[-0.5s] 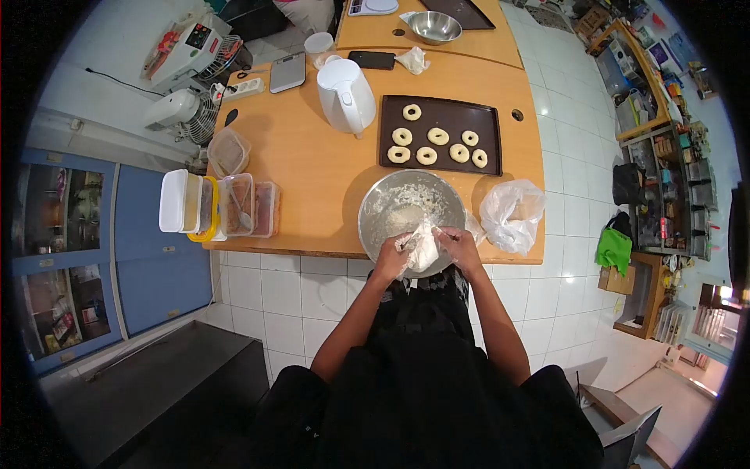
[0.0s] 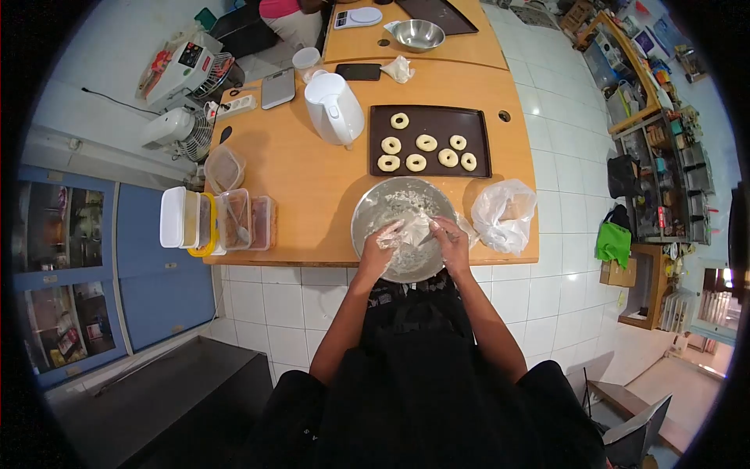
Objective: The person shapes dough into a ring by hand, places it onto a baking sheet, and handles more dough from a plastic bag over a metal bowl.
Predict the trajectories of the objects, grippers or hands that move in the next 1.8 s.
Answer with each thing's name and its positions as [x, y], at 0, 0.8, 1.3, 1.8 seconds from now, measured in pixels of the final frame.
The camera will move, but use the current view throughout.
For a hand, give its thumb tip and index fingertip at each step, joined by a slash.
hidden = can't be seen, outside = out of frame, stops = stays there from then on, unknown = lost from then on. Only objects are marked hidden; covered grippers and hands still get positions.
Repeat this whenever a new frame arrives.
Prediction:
crumpled floury plastic glove: [412, 229] [508, 214] [506, 225] [494, 215]
left hand: [398, 243]/[401, 224] [395, 243]/[395, 231] [385, 250]/[386, 233] [334, 137]/[333, 136]
right hand: [434, 227]/[431, 221] [512, 214]/[513, 208] [504, 226]/[515, 218] [487, 220]/[505, 208]

